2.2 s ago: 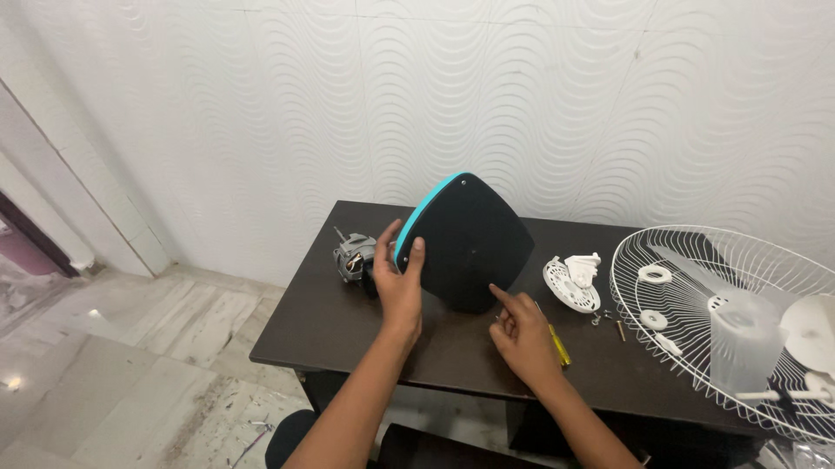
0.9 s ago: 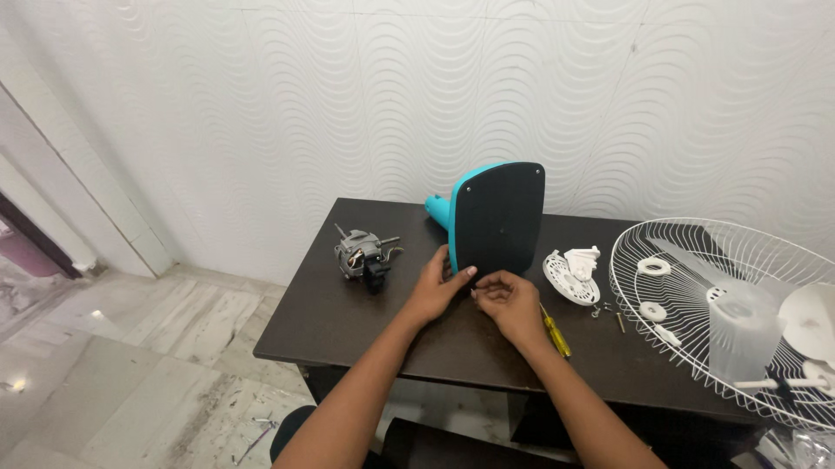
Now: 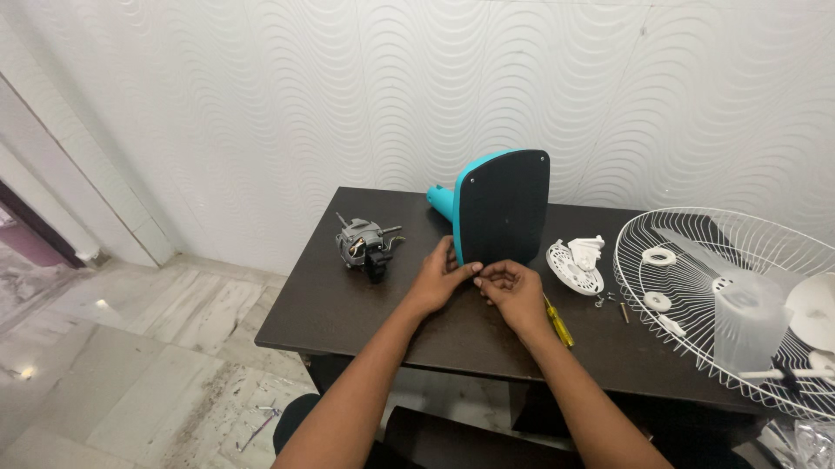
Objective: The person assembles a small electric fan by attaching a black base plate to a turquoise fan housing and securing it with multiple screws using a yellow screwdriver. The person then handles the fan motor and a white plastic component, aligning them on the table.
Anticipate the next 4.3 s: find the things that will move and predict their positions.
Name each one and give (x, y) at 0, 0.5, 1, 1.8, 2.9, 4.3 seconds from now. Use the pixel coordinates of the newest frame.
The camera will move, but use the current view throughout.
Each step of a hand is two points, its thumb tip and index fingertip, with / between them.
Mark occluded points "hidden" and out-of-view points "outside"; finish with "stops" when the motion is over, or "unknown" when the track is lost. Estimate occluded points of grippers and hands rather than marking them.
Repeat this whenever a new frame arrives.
turquoise fan base with black bottom plate: (500, 211) (496, 208) (493, 207) (483, 206) stops
yellow screwdriver: (557, 322) (557, 322) (557, 322) (504, 287) stops
right hand: (478, 281)/(481, 273) (476, 283)/(479, 276) (475, 284)/(482, 277) (505, 289)/(506, 283) (499, 298)/(493, 281) (494, 297)/(506, 287)

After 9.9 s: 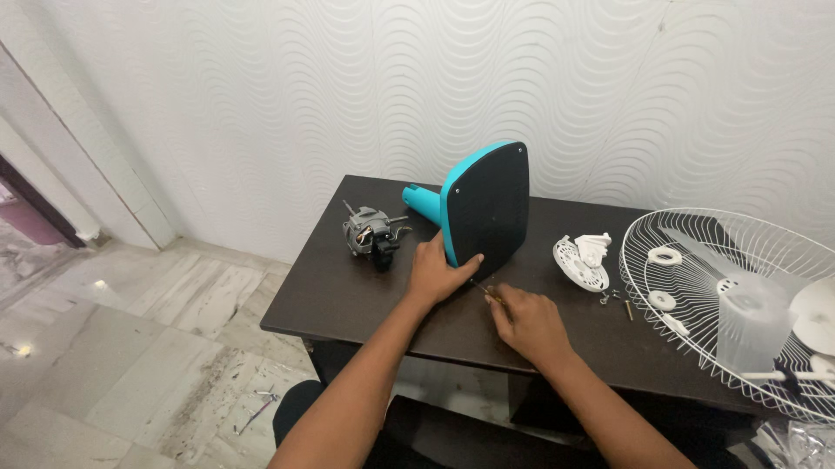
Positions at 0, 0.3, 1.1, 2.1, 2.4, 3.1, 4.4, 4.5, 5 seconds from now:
turquoise fan base with black bottom plate: (481, 208) (482, 210) (491, 210) (502, 238) (499, 236) (502, 232) outside outside (762, 245)
yellow screwdriver: (492, 293) (504, 296) (514, 299) (582, 305) (580, 306) hidden hidden hidden (814, 289)
left hand: (480, 259)/(464, 231) (479, 258)/(462, 230) (485, 261)/(469, 226) (444, 270)/(450, 233) (441, 260)/(447, 230) (444, 255)/(453, 226) (481, 257)/(476, 238) stops
right hand: (489, 299)/(491, 294) (488, 291)/(493, 290) (489, 293)/(490, 299) (560, 294)/(562, 278) (558, 298)/(559, 278) (567, 287)/(554, 280) outside (834, 288)/outside (723, 285)/(787, 285)

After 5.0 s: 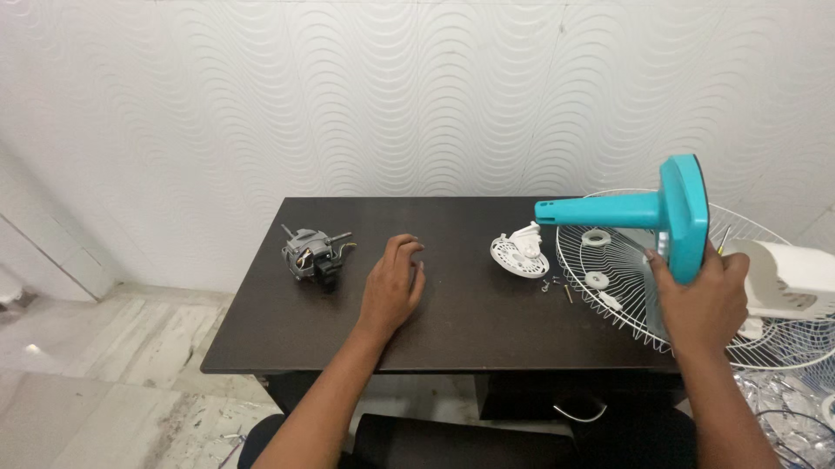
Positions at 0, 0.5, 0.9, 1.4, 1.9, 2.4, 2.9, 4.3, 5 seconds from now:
turquoise fan base with black bottom plate: (672, 216) (643, 222) (643, 232) stops
yellow screwdriver: (719, 250) (702, 256) hidden hidden hidden hidden hidden (474, 287) (474, 286)
grey metal fan motor: (312, 255) (312, 255) (312, 255) (312, 255) (312, 255) (312, 255) (320, 255) (355, 257) (351, 258)
small white plastic gear: (596, 280) (596, 280) (594, 278) (591, 276) (589, 275) (595, 260) (472, 283) (461, 285) (462, 282)
left hand: (420, 265)/(417, 248) (420, 268)/(419, 252) (421, 269)/(420, 252) (424, 272)/(424, 256) (422, 272)/(422, 256) (422, 272)/(421, 256) (357, 275)/(304, 226) (335, 259)/(350, 239) (383, 285)/(349, 244)
right hand: (646, 257)/(698, 250) (617, 274)/(696, 244) (578, 283)/(578, 272) (596, 279)/(598, 276) (596, 284)/(593, 272) (603, 265)/(605, 260) (481, 290)/(477, 276) (469, 296)/(466, 282) (472, 299)/(467, 283)

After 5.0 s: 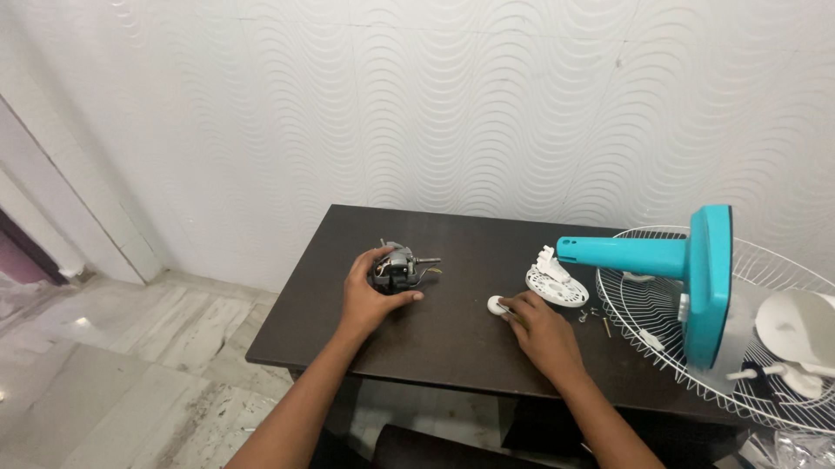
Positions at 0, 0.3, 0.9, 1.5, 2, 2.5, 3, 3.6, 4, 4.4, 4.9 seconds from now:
yellow screwdriver: (509, 310) (507, 314) (509, 321) (513, 325) (512, 325) (637, 352) (768, 380) outside (579, 322) (492, 268) (506, 281)
grey metal fan motor: (393, 268) (399, 273) (430, 273) (434, 267) (437, 264) (435, 261) (433, 264) (433, 261) (437, 267) (422, 275) (415, 274)
white plastic pin with black cover: (759, 373) (759, 373) (759, 373) (759, 373) (759, 373) (753, 373) (748, 374) (802, 343) (551, 326) (481, 277) (474, 274)
left hand: (420, 298)/(391, 254) (426, 306)/(396, 257) (466, 312)/(418, 245) (449, 295)/(429, 239) (449, 293)/(428, 237) (444, 290)/(424, 234) (445, 294)/(422, 239) (443, 290)/(423, 234) (442, 298)/(430, 241) (412, 308)/(427, 254) (417, 306)/(416, 252)
right hand: (506, 323)/(502, 306) (501, 321)/(499, 305) (499, 322)/(497, 307) (507, 328)/(503, 303) (498, 326)/(493, 304) (668, 322)/(669, 303) (725, 378)/(759, 370) (788, 354)/(812, 344) (538, 337)/(543, 315) (473, 279)/(486, 262) (491, 280)/(502, 265)

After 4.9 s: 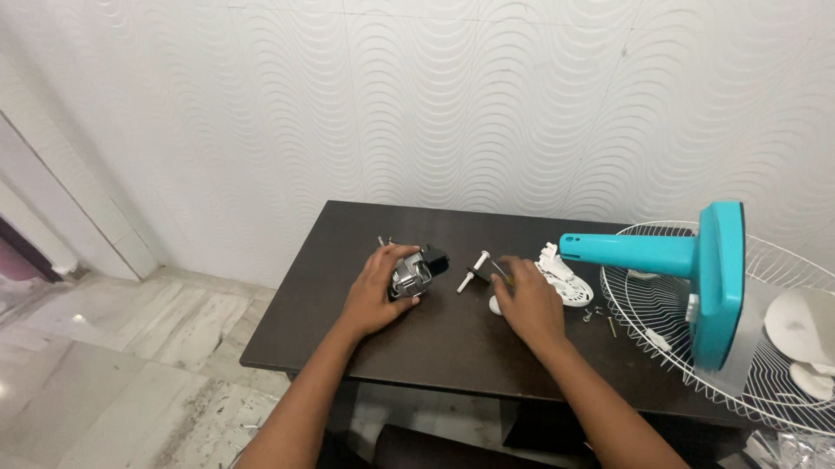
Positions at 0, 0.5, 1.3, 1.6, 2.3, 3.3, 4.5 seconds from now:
yellow screwdriver: (506, 278) (512, 310) (513, 309) (516, 307) (539, 307) (534, 309) (490, 322)
grey metal fan motor: (414, 272) (415, 277) (421, 276) (432, 275) (419, 278) (408, 288) (440, 294)
small white plastic gear: (496, 305) (498, 305) (496, 306) (497, 303) (496, 298) (496, 299) (447, 308)
left hand: (416, 304)/(414, 249) (426, 298)/(420, 257) (411, 292)/(442, 274) (427, 306)/(451, 293) (407, 300)/(433, 267) (425, 307)/(407, 288) (450, 332)/(452, 263)
right hand: (492, 277)/(502, 261) (490, 313)/(502, 295) (490, 318)/(503, 301) (492, 315)/(502, 298) (500, 307)/(501, 299) (498, 310)/(503, 301) (450, 325)/(450, 308)

